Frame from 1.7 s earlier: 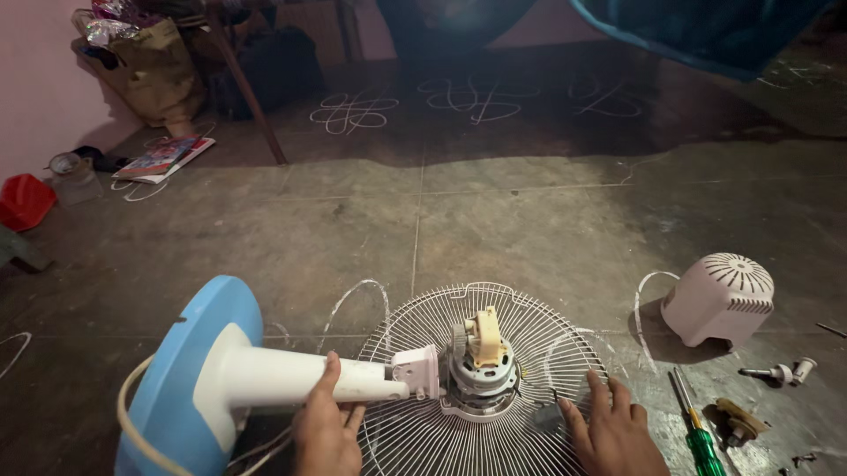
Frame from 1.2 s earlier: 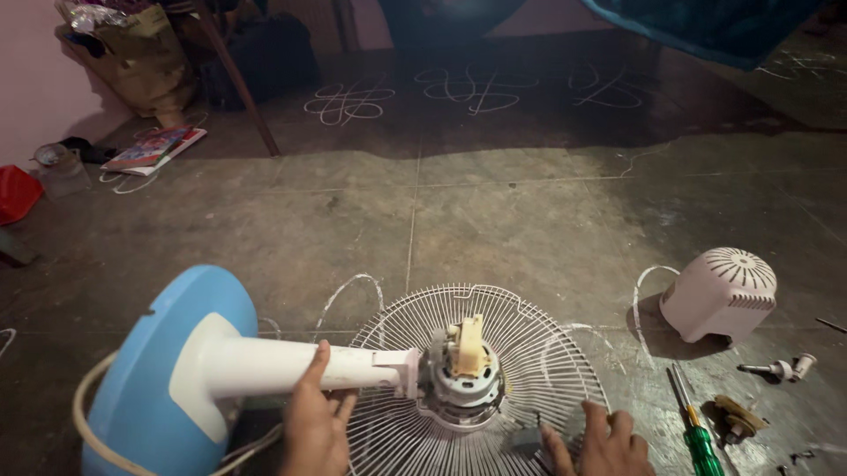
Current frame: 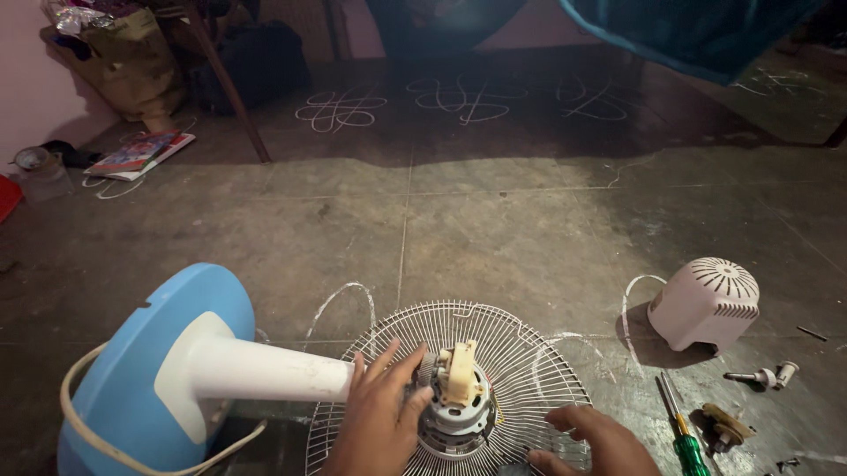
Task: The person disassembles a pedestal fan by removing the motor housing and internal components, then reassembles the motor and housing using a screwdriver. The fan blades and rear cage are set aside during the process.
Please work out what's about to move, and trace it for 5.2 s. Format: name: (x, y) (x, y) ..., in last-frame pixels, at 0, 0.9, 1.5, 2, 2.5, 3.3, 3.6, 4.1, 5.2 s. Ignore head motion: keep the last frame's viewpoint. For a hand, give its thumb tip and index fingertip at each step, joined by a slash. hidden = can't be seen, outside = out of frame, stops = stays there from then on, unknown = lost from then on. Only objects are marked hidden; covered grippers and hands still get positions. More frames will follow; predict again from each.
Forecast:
left hand: (430, 389)/(424, 345) (428, 398)/(428, 345) (439, 410)/(423, 321) (454, 406)/(448, 336) (449, 406)/(445, 341) (431, 411)/(436, 331) (427, 402)/(406, 303) (540, 460)/(483, 322) (747, 438)/(754, 408)
right hand: (530, 457)/(550, 419) (517, 456)/(525, 414) (508, 441)/(512, 394) (505, 450)/(511, 400) (505, 452)/(510, 403) (506, 452)/(510, 401) (506, 452)/(512, 401) (704, 445)/(689, 423) outside/(834, 433)

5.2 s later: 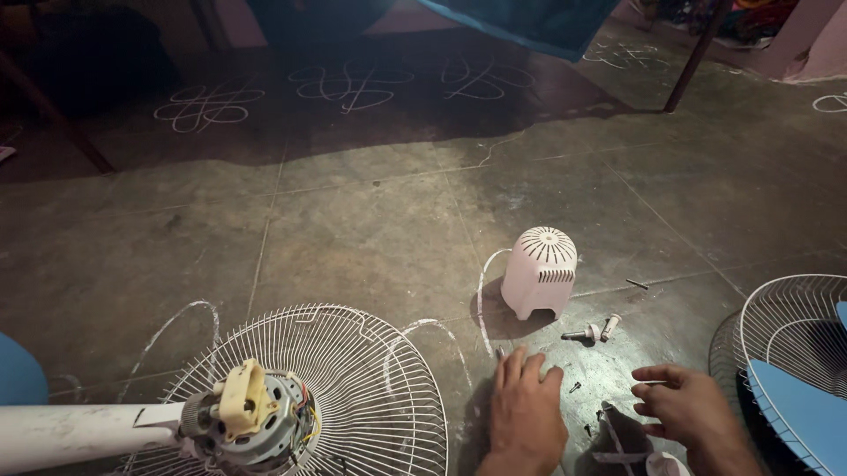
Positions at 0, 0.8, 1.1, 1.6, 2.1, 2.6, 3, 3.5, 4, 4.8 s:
blue and white fan body with motor and wire cage: (86, 430) (86, 430) (86, 430) (86, 430) (86, 430) (86, 430) (86, 430) (86, 430) (89, 433) (109, 435)
small metal screw: (576, 386) (576, 384) (577, 383) (577, 384) (577, 384) (538, 377) (501, 370) (267, 418) (257, 386) (267, 401)
left hand: (547, 405)/(554, 375) (613, 424)/(585, 389) (606, 421)/(593, 408) (599, 418)/(588, 407) (583, 396)/(569, 383) (580, 399)/(566, 383) (507, 380)/(499, 380) outside/(181, 429) (232, 424)/(235, 381) (251, 420)/(259, 391)
right hand: (639, 391)/(632, 380) (636, 395)/(630, 385) (634, 395)/(630, 387) (626, 395)/(627, 384) (624, 397)/(626, 386) (601, 374)/(606, 372) (515, 371)/(511, 361) (296, 425)/(291, 404) (282, 405)/(270, 384) (296, 416)/(278, 401)

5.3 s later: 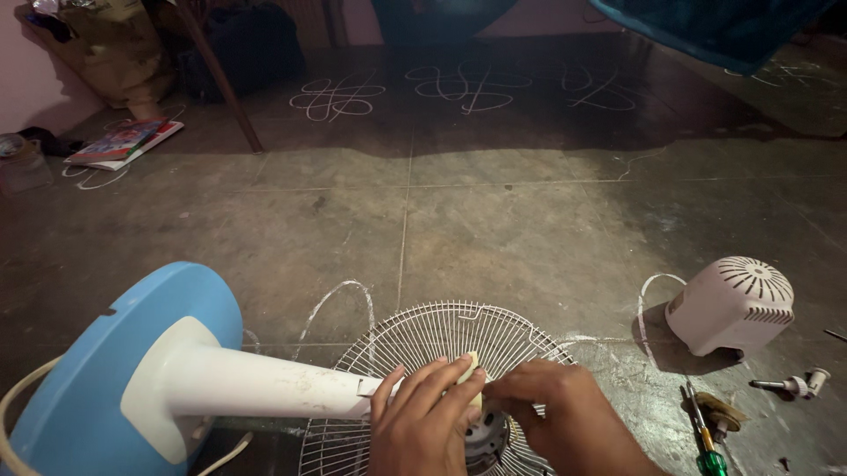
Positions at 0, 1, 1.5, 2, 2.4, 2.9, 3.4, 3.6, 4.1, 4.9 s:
left hand: (469, 410)/(480, 375) (475, 408)/(480, 374) (474, 409)/(480, 372) (475, 412)/(481, 371) (473, 411)/(477, 369) (470, 412)/(473, 368) (472, 414)/(474, 371) (469, 414)/(472, 370) (470, 414)/(473, 372) (443, 399)/(438, 358)
right hand: (498, 410)/(484, 392) (496, 422)/(501, 384) (498, 410)/(495, 400) (499, 419)/(492, 410) (504, 419)/(494, 401) (502, 410)/(488, 401) (514, 424)/(493, 394) (500, 414)/(487, 393) (492, 415)/(495, 398) (505, 414)/(487, 403)

